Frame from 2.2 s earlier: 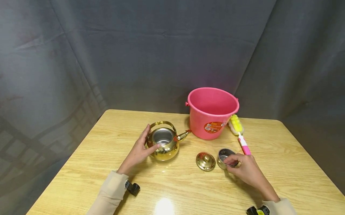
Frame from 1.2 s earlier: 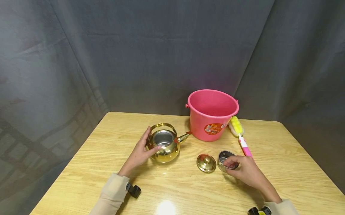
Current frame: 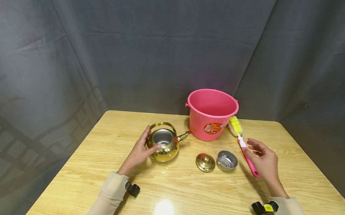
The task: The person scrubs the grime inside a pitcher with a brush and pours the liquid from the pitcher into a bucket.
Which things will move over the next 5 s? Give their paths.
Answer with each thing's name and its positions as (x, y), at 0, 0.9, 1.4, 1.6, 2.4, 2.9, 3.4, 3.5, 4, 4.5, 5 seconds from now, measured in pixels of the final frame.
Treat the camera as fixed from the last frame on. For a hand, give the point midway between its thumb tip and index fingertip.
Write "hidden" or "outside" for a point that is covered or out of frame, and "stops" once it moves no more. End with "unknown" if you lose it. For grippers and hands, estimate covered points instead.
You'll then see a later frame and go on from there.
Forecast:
yellow sponge brush with pink handle: (243, 143) (243, 143) (243, 143) (242, 143) (242, 143) (242, 143) (243, 142) (243, 142) (244, 141) (245, 141) (249, 141)
right hand: (250, 145) (253, 151) (254, 155) (253, 155) (251, 157) (253, 158) (254, 156) (254, 155) (254, 154) (256, 154) (259, 153)

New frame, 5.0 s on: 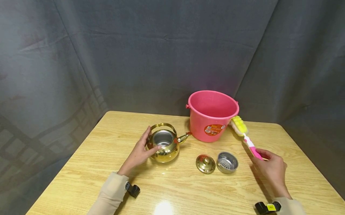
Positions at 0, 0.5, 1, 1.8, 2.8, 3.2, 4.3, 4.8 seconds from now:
yellow sponge brush with pink handle: (250, 143) (253, 143) (258, 145) (264, 144) (271, 141) (275, 139) (267, 131) (255, 128)
right hand: (260, 155) (266, 156) (271, 159) (277, 160) (289, 157) (293, 156) (289, 149) (276, 147)

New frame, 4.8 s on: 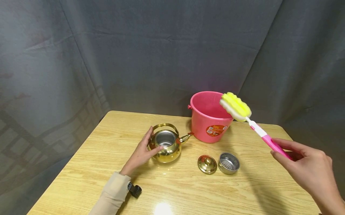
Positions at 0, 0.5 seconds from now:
yellow sponge brush with pink handle: (258, 129) (246, 127)
right hand: (279, 147) (266, 145)

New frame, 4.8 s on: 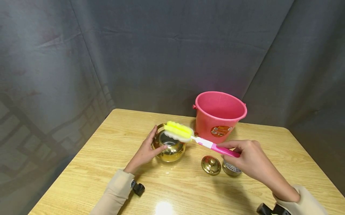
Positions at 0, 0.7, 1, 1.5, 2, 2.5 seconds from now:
right hand: (224, 152) (221, 152) (219, 152) (217, 150) (217, 149) (215, 145)

